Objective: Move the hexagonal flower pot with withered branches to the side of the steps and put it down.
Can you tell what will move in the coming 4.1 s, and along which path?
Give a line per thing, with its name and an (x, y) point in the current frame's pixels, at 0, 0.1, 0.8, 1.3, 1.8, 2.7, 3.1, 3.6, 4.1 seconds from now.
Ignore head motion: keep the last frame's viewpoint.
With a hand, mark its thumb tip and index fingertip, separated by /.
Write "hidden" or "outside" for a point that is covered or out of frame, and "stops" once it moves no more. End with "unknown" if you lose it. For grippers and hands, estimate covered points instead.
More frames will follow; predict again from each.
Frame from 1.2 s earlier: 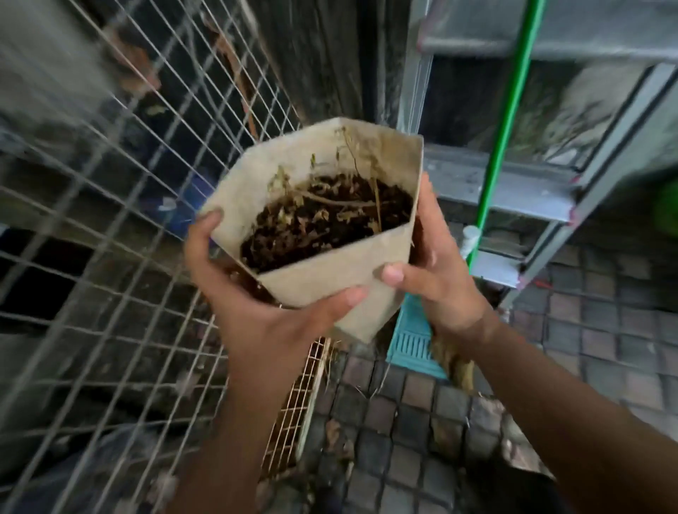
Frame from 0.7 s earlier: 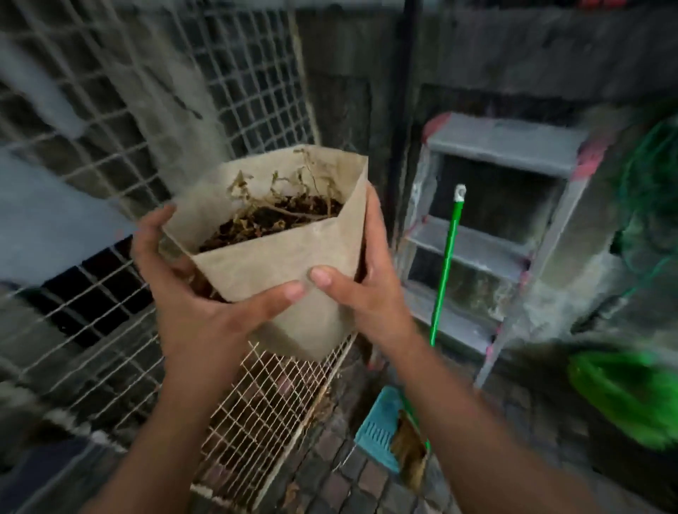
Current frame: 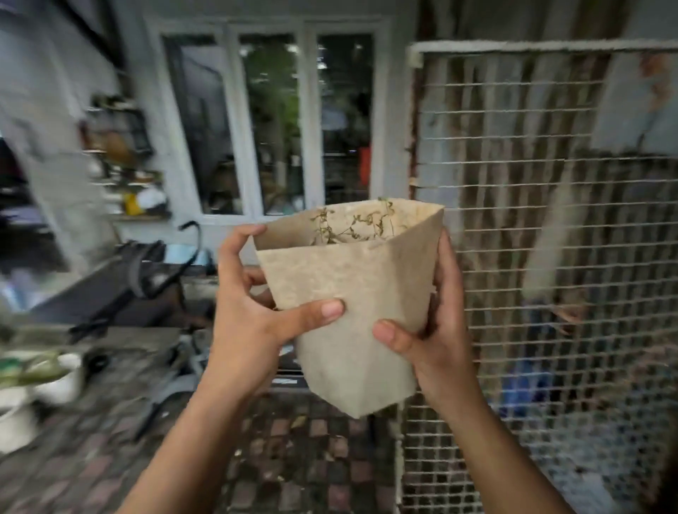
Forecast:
beige hexagonal flower pot with withered branches: (352, 297) (261, 293) (2, 269) outside outside outside outside outside outside
left hand: (339, 309)/(265, 226) (241, 299)/(176, 224) outside outside outside outside outside outside outside
right hand: (370, 329)/(441, 227) (273, 320)/(346, 220) (9, 281)/(59, 231) outside outside outside outside outside outside

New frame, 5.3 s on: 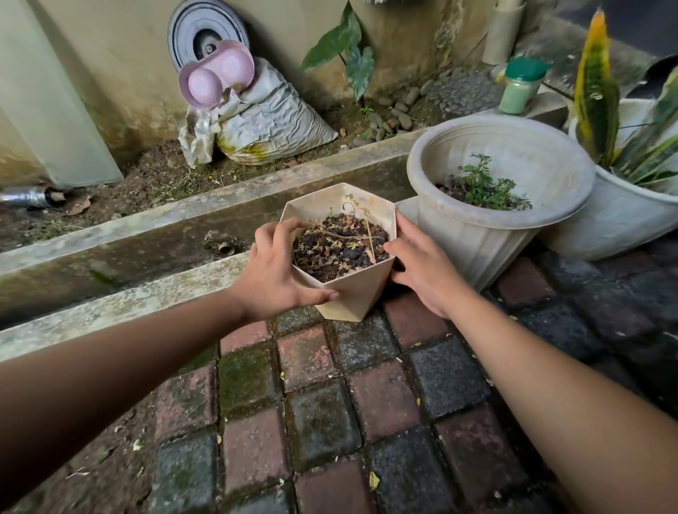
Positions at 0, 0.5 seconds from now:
left hand: (341, 299)/(310, 227) (331, 270)/(308, 222)
right hand: (378, 245)/(381, 208) (390, 236)/(391, 205)

